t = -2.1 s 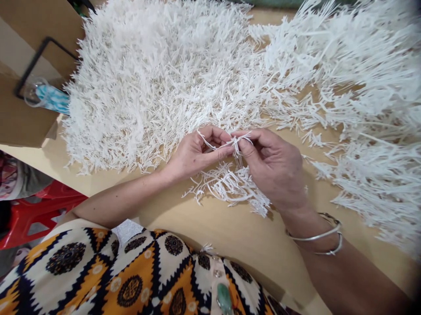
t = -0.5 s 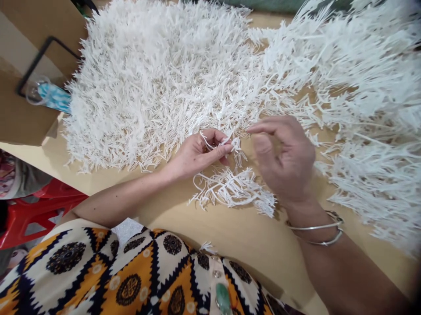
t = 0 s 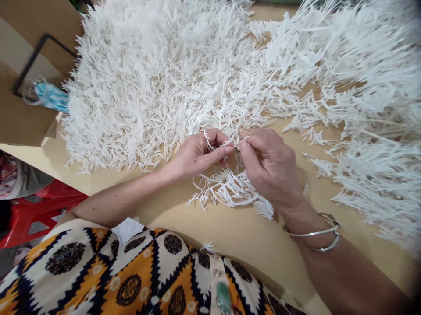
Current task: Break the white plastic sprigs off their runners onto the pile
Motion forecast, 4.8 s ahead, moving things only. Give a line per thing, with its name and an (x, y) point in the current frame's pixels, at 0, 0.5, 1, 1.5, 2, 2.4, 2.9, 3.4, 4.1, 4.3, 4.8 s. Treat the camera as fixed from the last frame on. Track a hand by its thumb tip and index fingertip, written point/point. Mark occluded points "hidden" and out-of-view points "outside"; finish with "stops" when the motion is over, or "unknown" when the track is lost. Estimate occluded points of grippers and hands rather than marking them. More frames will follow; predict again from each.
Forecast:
white plastic runner with sprigs: (230, 182) (231, 186) (230, 180) (225, 167) (233, 122) (239, 139) (230, 177) (225, 166) (110, 31) (276, 209) hidden
left hand: (238, 148)/(226, 151) (241, 154)/(231, 155) (211, 116)/(230, 136) (189, 98)/(213, 117) (93, 48)/(152, 82) (106, 65)/(162, 97) (203, 171)/(203, 171) (222, 142)/(218, 129) unknown

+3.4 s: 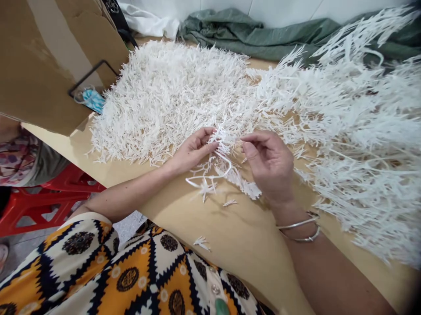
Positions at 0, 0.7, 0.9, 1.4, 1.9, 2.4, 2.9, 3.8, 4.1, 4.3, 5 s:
white plastic runner with sprigs: (222, 164) (167, 67) (245, 159) (187, 310) (220, 215) (235, 161) (220, 167) (210, 167) (213, 167) (212, 166) (210, 171)
left hand: (221, 143)/(219, 136) (131, 24)/(136, 6) (237, 122)/(250, 129) outside (251, 198)/(253, 195) (242, 126)/(243, 125) (235, 139)/(224, 128) (224, 147)/(216, 140) (226, 148)/(219, 148) (222, 143)/(212, 154) (229, 150)/(215, 157)
right hand: (242, 147)/(239, 141) (203, 205)/(186, 194) unknown

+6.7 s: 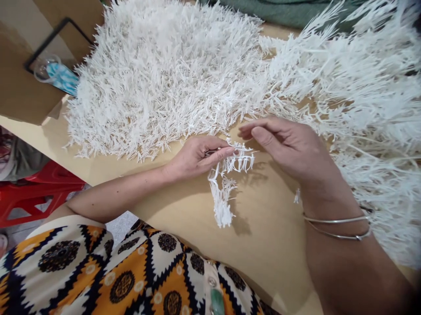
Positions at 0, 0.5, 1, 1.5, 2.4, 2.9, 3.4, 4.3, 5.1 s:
white plastic runner with sprigs: (225, 180) (219, 182) (220, 186) (222, 180) (217, 181) (217, 179) (217, 183) (211, 170) (214, 170)
left hand: (236, 151)/(230, 158) (234, 154)/(223, 160) (236, 161)/(232, 163) (235, 152)/(234, 155) (235, 152)/(225, 158) (234, 150)/(233, 153) (236, 156)/(227, 162) (231, 140)/(224, 141) (229, 135)/(219, 143)
right hand: (247, 131)/(238, 132) (234, 144)/(237, 149) (263, 122)/(270, 127) (241, 153)/(232, 147) (270, 123)/(267, 126) (241, 141)/(231, 137) (263, 126)/(256, 129) (245, 134)/(245, 139) (235, 141)/(234, 146)

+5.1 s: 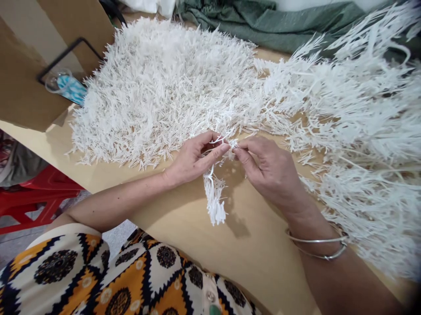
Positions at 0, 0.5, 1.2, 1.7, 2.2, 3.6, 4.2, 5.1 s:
white plastic runner with sprigs: (216, 179) (218, 187) (218, 180) (220, 191) (227, 187) (207, 175) (192, 169) (225, 146)
left hand: (230, 147)/(220, 154) (233, 155)/(221, 165) (229, 147)/(222, 150) (236, 160)/(216, 169) (228, 146)/(220, 161) (198, 111)/(198, 135) (189, 111)/(198, 127) (215, 131)/(219, 136)
right hand: (236, 152)/(235, 156) (267, 134)/(268, 146) (235, 152)/(235, 158) (255, 140)/(261, 153) (240, 150)/(236, 150) (242, 162)/(236, 163) (205, 186)/(199, 169) (225, 155)/(223, 177)

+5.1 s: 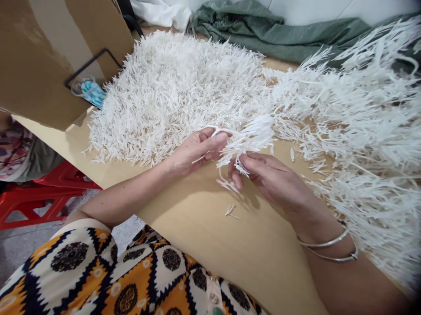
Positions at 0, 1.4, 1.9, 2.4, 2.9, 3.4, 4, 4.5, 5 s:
white plastic runner with sprigs: (237, 147) (221, 163) (223, 159) (227, 158) (227, 162) (223, 159) (225, 158) (222, 162) (219, 164)
left hand: (229, 133)/(230, 137) (253, 171)/(239, 162) (250, 147)/(235, 161) (245, 149)/(234, 139) (246, 161)/(245, 147) (241, 162)/(227, 148) (247, 155)/(237, 155) (244, 162)/(240, 163) (246, 164)/(239, 169)
right hand: (236, 156)/(233, 177) (245, 148)/(251, 153) (248, 148)/(246, 145) (251, 152)/(254, 146) (278, 137)/(273, 137) (249, 148)/(239, 143) (253, 138)/(259, 144) (268, 132)/(267, 130) (241, 150)/(246, 157)

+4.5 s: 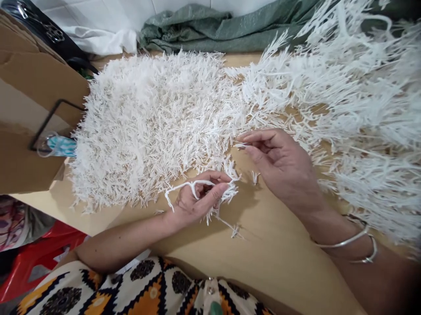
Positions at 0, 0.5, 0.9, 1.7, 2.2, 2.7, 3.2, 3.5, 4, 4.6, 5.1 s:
white plastic runner with sprigs: (209, 188) (206, 193) (203, 189) (205, 198) (208, 197) (207, 196) (209, 219) (205, 178) stops
left hand: (230, 185)/(229, 183) (233, 188)/(229, 191) (230, 179)/(222, 187) (234, 193)/(230, 200) (237, 202)/(233, 209) (233, 193)/(230, 198) (246, 216)/(245, 222) (206, 163)/(214, 159) (218, 177)/(209, 149) (221, 176)/(219, 170) (216, 172)/(215, 172)
right hand: (246, 146)/(245, 142) (223, 176)/(232, 178) (226, 164)/(236, 171) (223, 179)/(223, 181) (233, 164)/(237, 168) (229, 170)/(226, 168) (237, 155)/(241, 164) (241, 152)/(234, 146) (223, 175)/(228, 165) (235, 159)/(239, 158) (224, 170)/(223, 157)

